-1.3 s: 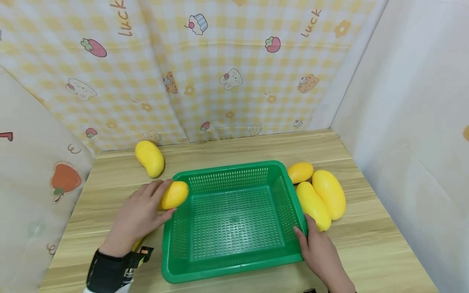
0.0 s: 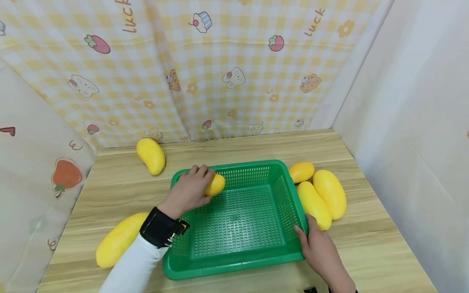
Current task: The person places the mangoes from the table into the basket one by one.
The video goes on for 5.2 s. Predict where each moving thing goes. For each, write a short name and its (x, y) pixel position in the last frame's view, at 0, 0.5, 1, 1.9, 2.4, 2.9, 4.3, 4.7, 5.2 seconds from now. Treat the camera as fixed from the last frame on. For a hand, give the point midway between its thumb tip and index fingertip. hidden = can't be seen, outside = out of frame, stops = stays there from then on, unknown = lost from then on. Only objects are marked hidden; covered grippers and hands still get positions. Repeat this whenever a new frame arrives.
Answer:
small orange-yellow mango: (210, 186) (213, 186) (211, 188) (209, 196) stops
left hand: (210, 188) (213, 188) (212, 185) (213, 192) (215, 191) (215, 190) (170, 190) (148, 204) (139, 220)

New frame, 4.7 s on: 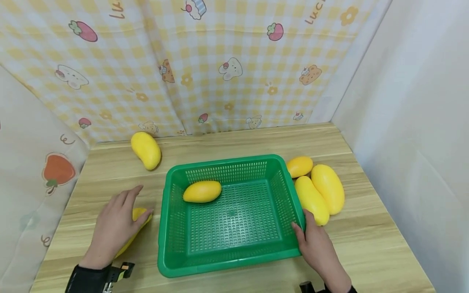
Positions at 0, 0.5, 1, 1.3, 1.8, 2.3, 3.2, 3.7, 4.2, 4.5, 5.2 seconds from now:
large yellow mango: (125, 231) (125, 231) (123, 229) (124, 228) (123, 229) (124, 216) (155, 185) (185, 176) (218, 172) (231, 175) (244, 179)
left hand: (141, 200) (133, 217) (129, 227) (127, 229) (125, 227) (125, 214) (155, 186) (186, 179) (218, 176) (232, 178) (248, 182)

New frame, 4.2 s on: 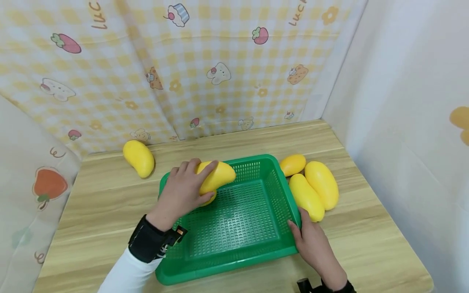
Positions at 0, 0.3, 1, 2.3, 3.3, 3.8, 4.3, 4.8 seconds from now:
large yellow mango: (210, 177) (224, 178) (237, 182) (243, 188) (240, 190) stops
left hand: (212, 180) (226, 181) (242, 184) (250, 191) (248, 192) (249, 192) (248, 191) (232, 176)

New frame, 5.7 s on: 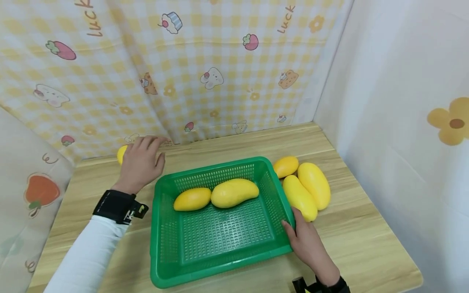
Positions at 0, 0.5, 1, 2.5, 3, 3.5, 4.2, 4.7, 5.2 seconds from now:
large yellow mango: (132, 161) (132, 161) (132, 161) (135, 163) (134, 166) (130, 172) (126, 171) (139, 163) (175, 174)
left hand: (159, 146) (143, 145) (136, 156) (130, 161) (127, 163) (122, 175) (120, 174) (131, 166) (166, 176)

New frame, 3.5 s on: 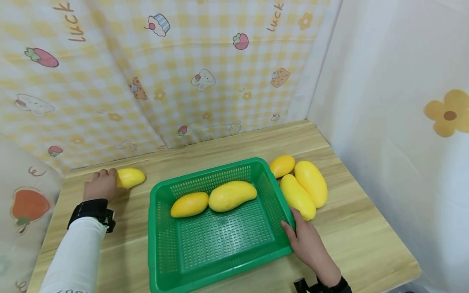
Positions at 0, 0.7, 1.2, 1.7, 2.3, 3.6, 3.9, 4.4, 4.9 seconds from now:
large yellow mango: (122, 179) (117, 179) (130, 170) (167, 180) (195, 195) (206, 221) (206, 223) (202, 225) (202, 226)
left hand: (114, 183) (112, 181) (123, 173) (159, 182) (190, 198) (207, 225) (208, 227) (205, 228) (204, 229)

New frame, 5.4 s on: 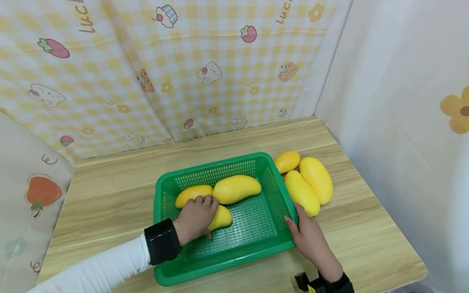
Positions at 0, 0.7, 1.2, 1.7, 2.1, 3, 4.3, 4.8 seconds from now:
left hand: (208, 224) (195, 196) (158, 192) (157, 212) stops
right hand: (285, 212) (285, 211) (285, 211) (285, 211) (285, 210) (288, 214) (287, 161) (280, 159)

